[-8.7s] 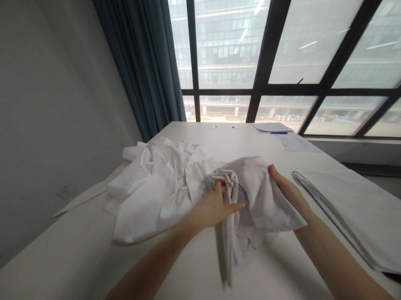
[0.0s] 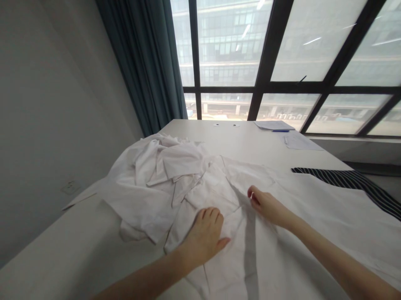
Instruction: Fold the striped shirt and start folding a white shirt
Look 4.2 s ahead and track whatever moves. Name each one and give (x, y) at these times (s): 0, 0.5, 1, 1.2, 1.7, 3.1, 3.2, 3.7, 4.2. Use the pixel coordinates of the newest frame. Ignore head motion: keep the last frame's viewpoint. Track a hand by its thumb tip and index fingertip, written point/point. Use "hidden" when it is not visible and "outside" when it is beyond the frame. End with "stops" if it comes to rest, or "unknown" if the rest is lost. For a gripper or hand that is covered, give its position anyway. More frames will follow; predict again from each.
white shirt: (266, 229) (273, 222) (280, 232) (274, 231) (277, 229) (199, 183) (190, 187) (196, 215) (197, 208)
left hand: (228, 237)/(221, 223) (183, 190)/(182, 198) (205, 180)/(203, 188) (211, 181)/(212, 183) (203, 190)/(203, 185) (129, 97)/(134, 110) (131, 88)/(132, 103) (188, 142)/(190, 137) (152, 155)/(153, 152)
right hand: (255, 199)/(250, 199) (338, 188)/(342, 187) (244, 197)/(238, 182) (246, 169)/(241, 169) (256, 184)/(263, 187) (226, 79)/(225, 86) (224, 113)/(224, 109) (219, 160)/(208, 148) (264, 130)/(253, 127)

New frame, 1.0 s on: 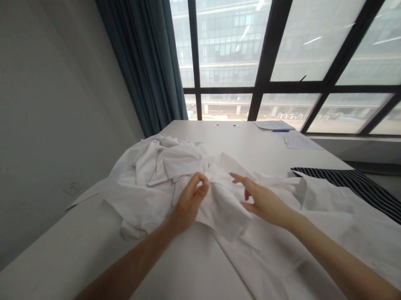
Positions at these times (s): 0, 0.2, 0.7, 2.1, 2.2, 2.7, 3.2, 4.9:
white shirt: (276, 229) (272, 229) (276, 227) (197, 182) (188, 187) (191, 216) (193, 208) (174, 189)
left hand: (203, 179)/(202, 187) (210, 181)/(211, 183) (203, 189)/(203, 185) (128, 99)/(134, 111) (131, 91)/(132, 105) (187, 142)/(189, 137) (152, 156)/(153, 152) (178, 186)/(179, 173)
right hand: (243, 197)/(236, 181) (245, 168)/(240, 169) (255, 183)/(262, 187) (223, 80)/(222, 87) (222, 113)/(222, 110) (217, 159)/(207, 148) (261, 129)/(250, 127) unknown

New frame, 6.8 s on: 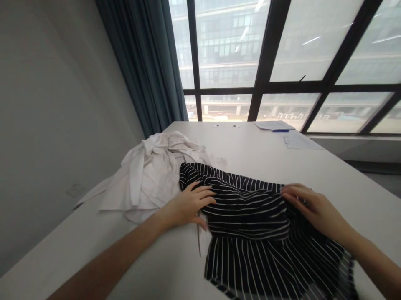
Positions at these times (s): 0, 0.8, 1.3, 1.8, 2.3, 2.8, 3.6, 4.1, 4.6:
white shirt: (154, 173) (154, 173) (154, 173) (154, 173) (154, 173) (154, 173) (200, 189) (191, 184) (206, 170)
black shirt with white stripes: (266, 232) (261, 237) (217, 183) (197, 158) (169, 180) (158, 178) (157, 168) stops
left hand: (209, 216)/(213, 205) (206, 159)/(206, 163) unknown
right hand: (283, 196)/(281, 201) (244, 204)/(235, 190) unknown

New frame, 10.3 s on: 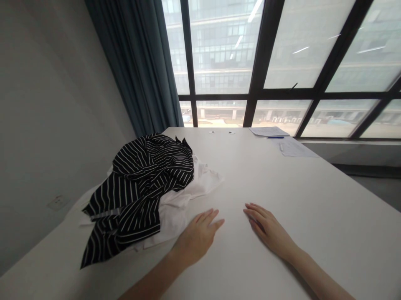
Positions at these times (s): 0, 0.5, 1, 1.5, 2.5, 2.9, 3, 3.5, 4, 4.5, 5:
black shirt with white stripes: (142, 187) (142, 183) (172, 216) (184, 217) (207, 216) (209, 220) (219, 224) (237, 226) (239, 227) (237, 231) (232, 228)
left hand: (209, 229)/(223, 220) (171, 173)/(172, 171) (240, 237)/(240, 233) (170, 181)/(173, 169) (163, 163)/(167, 162) (153, 154)/(157, 153) (149, 149)/(153, 148) (162, 163)/(166, 156) (168, 217)/(164, 222) (156, 248)/(158, 246) (179, 167)/(179, 170)
right hand: (251, 221)/(243, 211) (251, 220)/(243, 211) (262, 209)/(245, 206) (256, 230)/(246, 220) (251, 227)/(242, 213) (267, 235)/(257, 214) (285, 232)/(273, 212) (290, 219)/(276, 208) (258, 291)/(256, 297) outside (266, 177)/(261, 176)

